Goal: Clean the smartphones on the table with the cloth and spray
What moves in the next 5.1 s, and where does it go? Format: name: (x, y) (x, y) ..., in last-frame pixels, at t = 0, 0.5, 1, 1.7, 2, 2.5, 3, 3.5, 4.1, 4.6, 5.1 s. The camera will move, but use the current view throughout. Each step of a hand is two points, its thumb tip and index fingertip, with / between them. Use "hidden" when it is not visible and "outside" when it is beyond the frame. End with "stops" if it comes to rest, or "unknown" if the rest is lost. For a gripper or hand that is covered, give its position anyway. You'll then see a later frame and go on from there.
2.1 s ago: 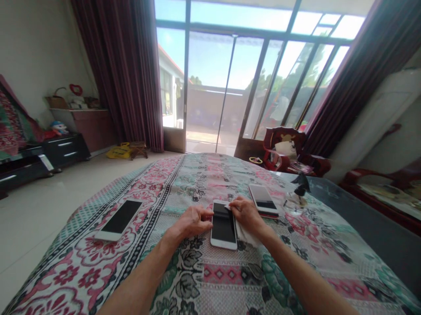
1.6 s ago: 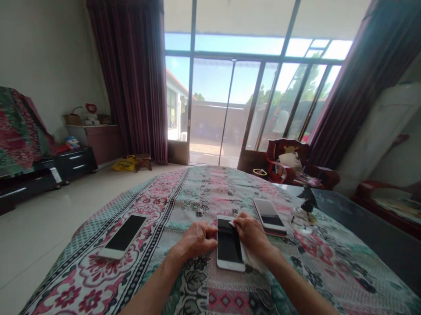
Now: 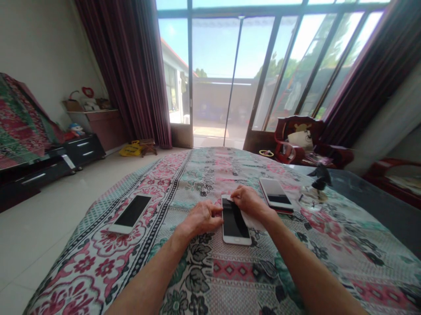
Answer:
white cleaning cloth: (245, 222) (241, 223) (242, 223) (245, 224) (251, 237) (243, 223) (258, 255) (257, 242) (266, 260) (247, 221) (285, 287)
left hand: (220, 219)/(222, 221) (220, 219)/(221, 222) (220, 219)/(219, 221) (220, 220)/(219, 220) (220, 219)/(219, 217) (220, 220)/(222, 211) (218, 220)/(221, 214) (214, 219)/(224, 213) (213, 219)/(224, 212) (214, 218)/(223, 215) (221, 218)/(222, 217)

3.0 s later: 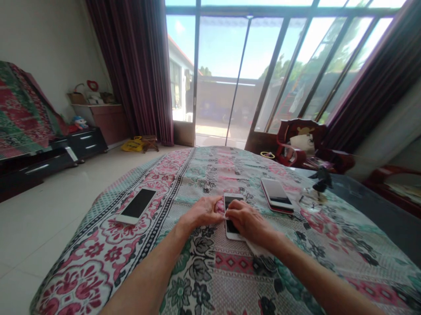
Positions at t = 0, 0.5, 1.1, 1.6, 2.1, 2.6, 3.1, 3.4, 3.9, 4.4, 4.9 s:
white cleaning cloth: (258, 249) (257, 238) (265, 254) (248, 218) (283, 280) (260, 225) (270, 242) (288, 287) (263, 230) (280, 259) (262, 230)
right hand: (230, 216)/(228, 224) (236, 207)/(230, 212) (238, 219)/(232, 225) (231, 195)/(229, 201) (249, 234)/(242, 239) (241, 199)/(236, 202) (248, 211)/(241, 214) (250, 237)/(244, 243) (244, 203)/(239, 205) (251, 222)/(244, 225) (244, 202)/(239, 206)

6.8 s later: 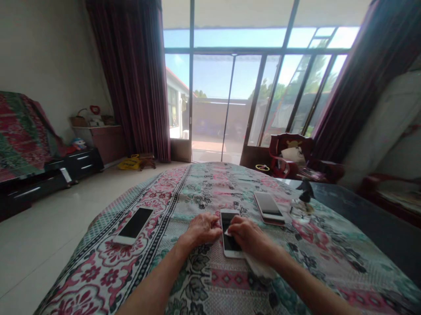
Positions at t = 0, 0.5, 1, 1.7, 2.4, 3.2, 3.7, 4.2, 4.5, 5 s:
white smartphone with black screen: (231, 234) (234, 234) (236, 233) (217, 231) (219, 225) (218, 235) (202, 242) (201, 235) (210, 235) (221, 238)
left hand: (219, 230)/(217, 229) (229, 232)/(223, 217) (244, 251)/(233, 215) (232, 238)/(229, 213) (228, 239)/(231, 210) (228, 244)/(231, 216) (218, 222)/(209, 207) (210, 213)/(202, 207) (194, 230)/(208, 213) (218, 257)/(238, 229)
right hand: (234, 233)/(230, 241) (250, 226)/(245, 226) stops

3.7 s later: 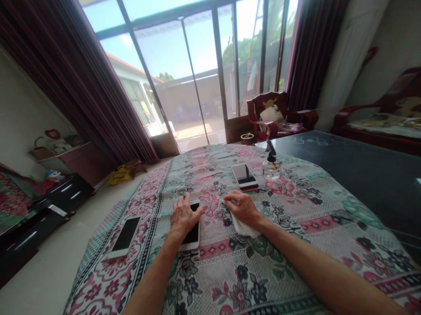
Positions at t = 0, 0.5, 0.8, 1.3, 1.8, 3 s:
white smartphone with black screen: (191, 227) (189, 223) (196, 220) (204, 219) (210, 211) (201, 202)
left hand: (201, 206)/(191, 196) (192, 201)/(185, 198) (180, 221)/(191, 202) (204, 236)/(217, 206) (218, 224)/(222, 199) (207, 211)/(213, 192)
right hand: (227, 201)/(222, 202) (227, 201)/(222, 202) (227, 201)/(222, 203) (227, 201)/(222, 202) (227, 197)/(224, 198) (223, 193)/(221, 194)

